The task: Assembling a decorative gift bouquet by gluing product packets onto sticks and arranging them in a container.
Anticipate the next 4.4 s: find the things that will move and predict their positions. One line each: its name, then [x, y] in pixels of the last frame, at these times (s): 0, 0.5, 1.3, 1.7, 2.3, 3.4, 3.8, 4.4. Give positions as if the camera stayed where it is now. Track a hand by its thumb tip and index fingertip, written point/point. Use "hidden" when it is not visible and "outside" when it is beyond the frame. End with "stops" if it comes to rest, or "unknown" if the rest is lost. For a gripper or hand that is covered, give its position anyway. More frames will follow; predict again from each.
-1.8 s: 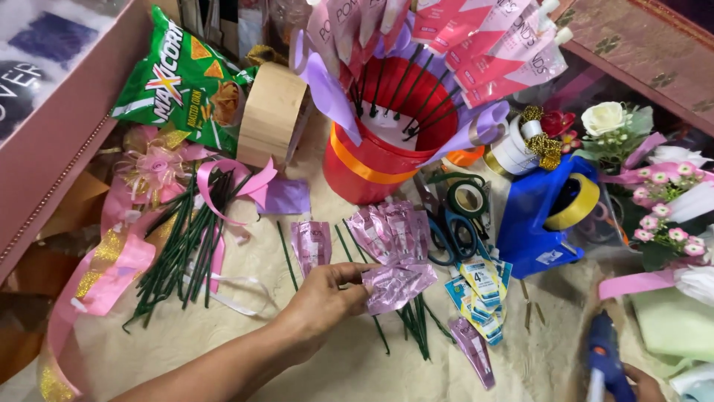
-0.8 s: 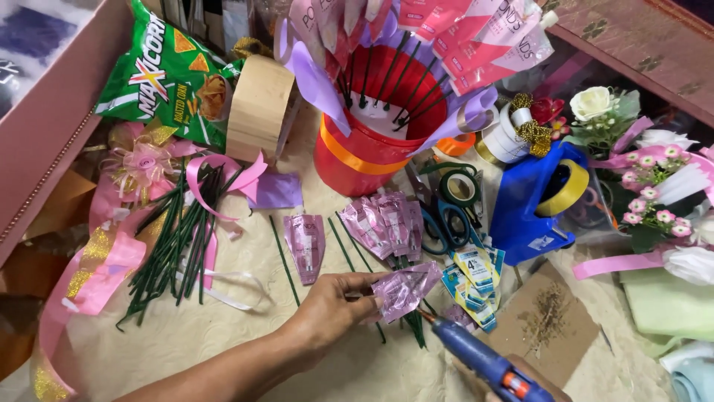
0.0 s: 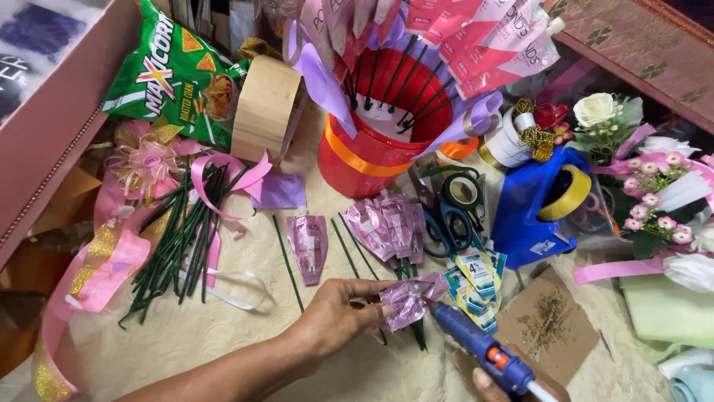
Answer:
pink foil sachet: [412, 300] [413, 300] [348, 286] [362, 284] stops
blue hot glue gun: [483, 347] [466, 354] [664, 378] outside outside [593, 362] [596, 360] [592, 365]
brown cardboard piece: [543, 328] [543, 328] [543, 328] [543, 328] [566, 354] [572, 361] [586, 367] [586, 367]
left hand: [392, 309]/[400, 286] [393, 310]/[403, 287] [317, 294]/[320, 250] [447, 373]/[465, 358] outside/[521, 399] outside outside [407, 377]/[436, 321]
right hand: [475, 368]/[484, 363] [474, 365]/[467, 364] [639, 390]/[604, 371] outside/[671, 399] outside [577, 391]/[596, 368] [580, 343]/[591, 330] [543, 283]/[548, 289]

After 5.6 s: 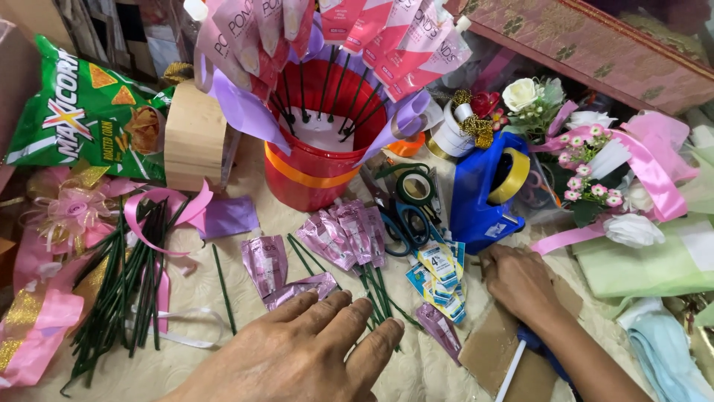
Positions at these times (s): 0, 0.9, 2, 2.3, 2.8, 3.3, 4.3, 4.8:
pink foil sachet: [303, 289] [303, 289] [303, 289] [303, 289] [303, 289] [303, 289] [280, 282] [277, 272]
green floral stick: [306, 266] [306, 266] [306, 266] [306, 266] [306, 266] [306, 266] [320, 290] [379, 258]
left hand: [369, 362]/[391, 325] [352, 384]/[371, 310] [335, 380]/[356, 292] [330, 367]/[345, 278] [293, 290]/[298, 248] [296, 304]/[276, 271] [250, 296]/[267, 277] [267, 269]/[284, 257]
right hand: [491, 263]/[486, 265] [545, 309]/[548, 306] [603, 321]/[597, 321] [643, 311]/[633, 306] unknown

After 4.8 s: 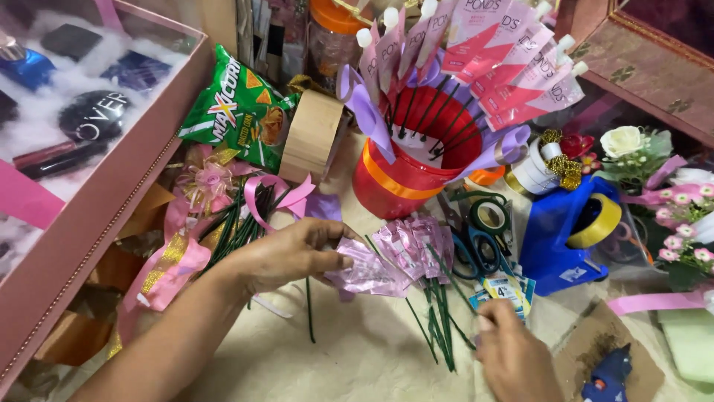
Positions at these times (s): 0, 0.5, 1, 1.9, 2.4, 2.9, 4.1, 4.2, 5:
pink foil sachet: [370, 271] [396, 299] [391, 292] [388, 293] [382, 270] [374, 266] [375, 264] [381, 262] [380, 267]
green floral stick: [454, 281] [434, 317] [424, 307] [423, 306] [416, 293] [409, 293] [410, 300] [415, 299] [414, 314]
left hand: [352, 269]/[366, 261] [376, 300]/[397, 286] [371, 294]/[391, 282] [371, 292]/[386, 282] [384, 294]/[389, 272] [383, 275]/[376, 270] [386, 280]/[384, 269] [392, 290]/[385, 274] [402, 299]/[389, 291]
right hand: [483, 326]/[477, 318] [465, 333]/[455, 329] [454, 333]/[434, 313] [456, 342]/[428, 310] [439, 334]/[420, 296] [431, 328]/[413, 293] [424, 334]/[413, 298] [424, 332]/[415, 298] [400, 346]/[400, 306]

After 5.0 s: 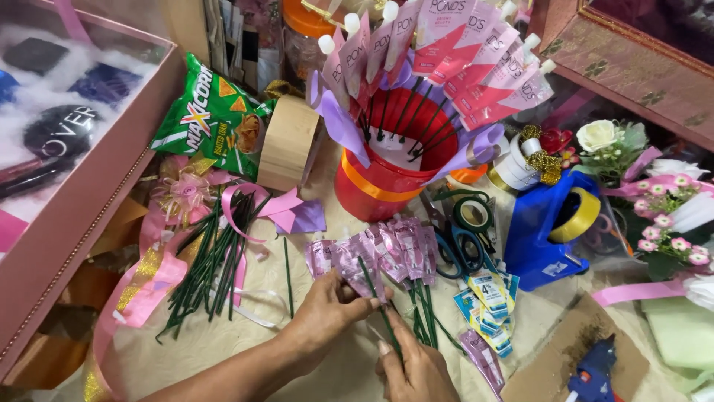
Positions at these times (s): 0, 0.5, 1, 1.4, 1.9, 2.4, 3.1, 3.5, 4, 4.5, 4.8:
green floral stick: [383, 313] [374, 326] [367, 328] [361, 320] [361, 321] [361, 320] [359, 319] [360, 315] [361, 322] [363, 329] [349, 332]
left hand: [383, 297]/[369, 289] [372, 300]/[362, 283] [371, 308]/[367, 289] [363, 306]/[361, 294] [364, 310]/[368, 296] [365, 311]/[368, 297] [364, 314]/[367, 298] [364, 310]/[369, 297] [367, 317]/[368, 302] [369, 305]/[370, 289] [373, 303]/[366, 301]
right hand: [383, 343]/[384, 303] [494, 320]/[493, 295] [582, 248]/[569, 260] [567, 249]/[565, 252] [572, 263]/[566, 267] [561, 271]/[556, 277] [564, 277]/[558, 279] [562, 271]/[553, 284] [561, 270]/[555, 291] [561, 281]/[557, 296] [475, 279]/[465, 293]

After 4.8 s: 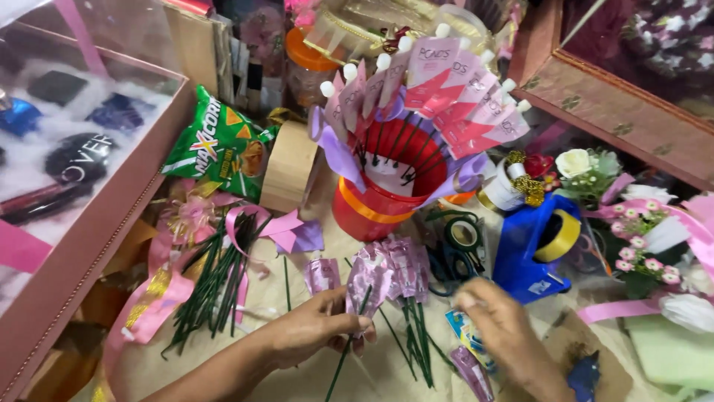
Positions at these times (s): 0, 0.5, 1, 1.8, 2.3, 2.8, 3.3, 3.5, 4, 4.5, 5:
pink foil sachet: [368, 284] [363, 285] [361, 283] [357, 277] [353, 271] [351, 264] [348, 264] [354, 268] [350, 279] [365, 276] [383, 282]
green floral stick: [347, 346] [317, 348] [320, 355] [336, 347] [301, 371] [326, 342] [336, 336] [342, 335] [337, 338] [371, 338] [396, 342]
left hand: [370, 318]/[363, 317] [368, 309]/[362, 318] [365, 301]/[365, 321] [358, 296]/[360, 310] [350, 279]/[343, 308] [346, 274]/[338, 302] [342, 268]/[364, 269] [345, 272]/[367, 289] [343, 263]/[347, 297] [361, 270]/[354, 299] [403, 321]/[394, 289]
right hand: [465, 296]/[456, 309] [378, 294]/[386, 300] [371, 293]/[380, 296] [370, 288]/[374, 287] [363, 288]/[367, 292] [358, 280]/[367, 286] [353, 273]/[371, 271] [356, 272]/[363, 270] [358, 282]/[353, 277] [367, 346]/[386, 363] [498, 311]/[492, 309]

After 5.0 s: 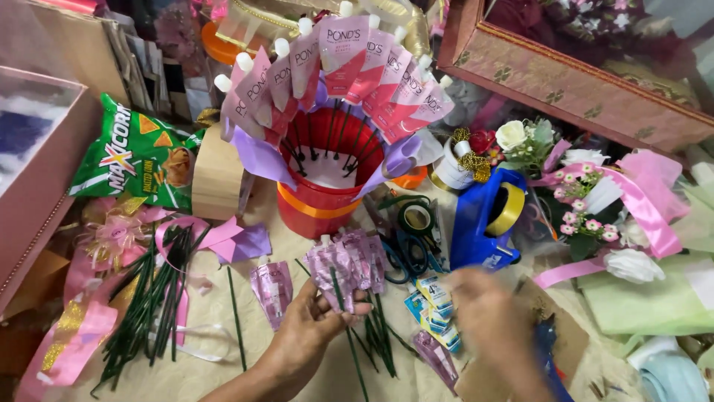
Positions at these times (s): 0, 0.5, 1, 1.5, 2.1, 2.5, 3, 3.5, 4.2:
green floral stick: [349, 335] [341, 336] [342, 335] [342, 336] [340, 335] [335, 336] [309, 350] [307, 356] [310, 357]
left hand: [353, 314]/[344, 281] [348, 313]/[340, 280] [351, 318]/[345, 284] [351, 318]/[344, 284] [351, 317]/[343, 278] [341, 313]/[345, 275] [338, 308]/[356, 284] [339, 317]/[357, 279] [339, 293]/[344, 290]
right hand: [450, 288]/[446, 287] [509, 234]/[506, 238] [516, 251]/[510, 265] [502, 257]/[504, 281] [505, 261]/[505, 282] [470, 274]/[472, 283] [360, 293]/[364, 303] [352, 292]/[365, 301] [347, 300]/[353, 299]

